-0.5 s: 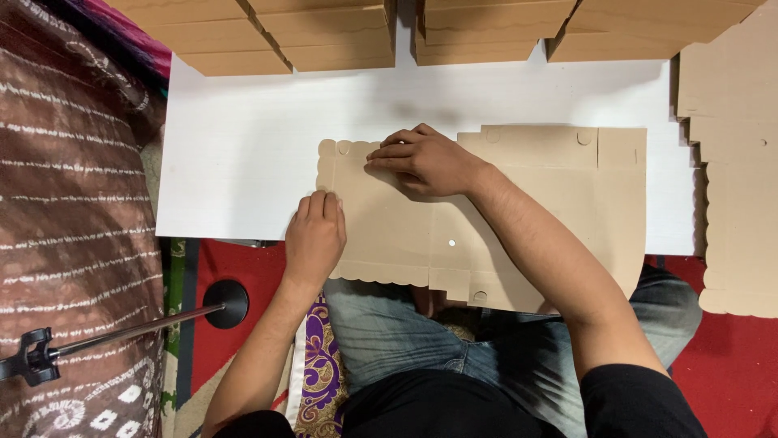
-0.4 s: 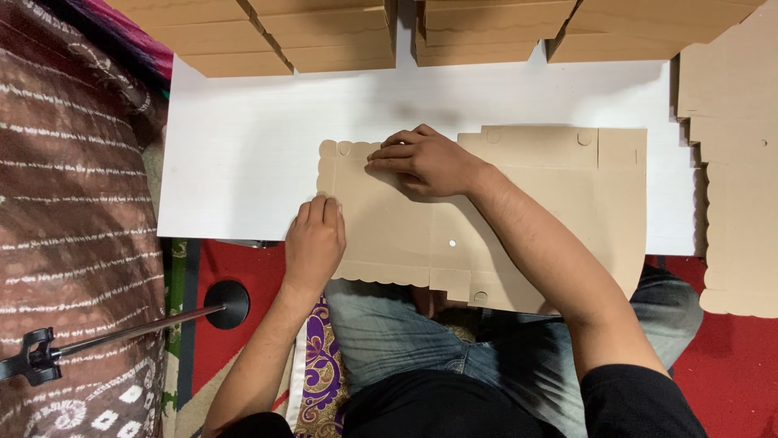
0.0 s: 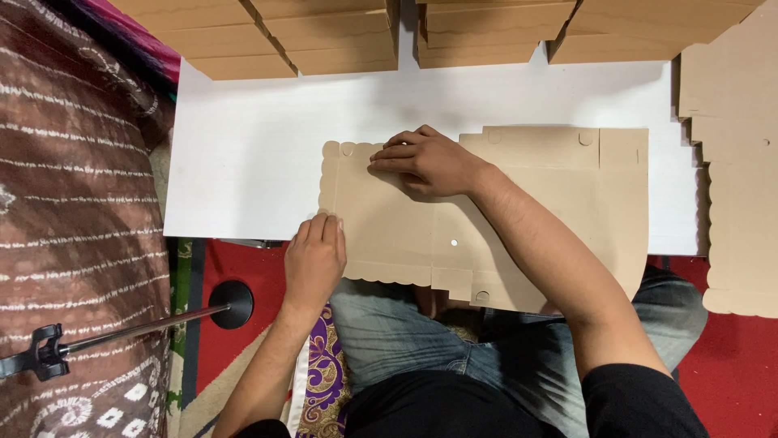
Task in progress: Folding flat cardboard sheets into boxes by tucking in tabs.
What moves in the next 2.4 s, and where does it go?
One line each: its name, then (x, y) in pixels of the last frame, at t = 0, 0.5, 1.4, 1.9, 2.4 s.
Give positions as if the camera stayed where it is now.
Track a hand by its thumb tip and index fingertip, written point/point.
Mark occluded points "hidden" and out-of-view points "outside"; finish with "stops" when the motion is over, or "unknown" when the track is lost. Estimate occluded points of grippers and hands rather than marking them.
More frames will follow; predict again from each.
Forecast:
left hand: (338, 225)/(333, 220) (339, 247)/(332, 240) (349, 218)/(335, 210) (354, 176)/(341, 165) (352, 178)/(340, 167)

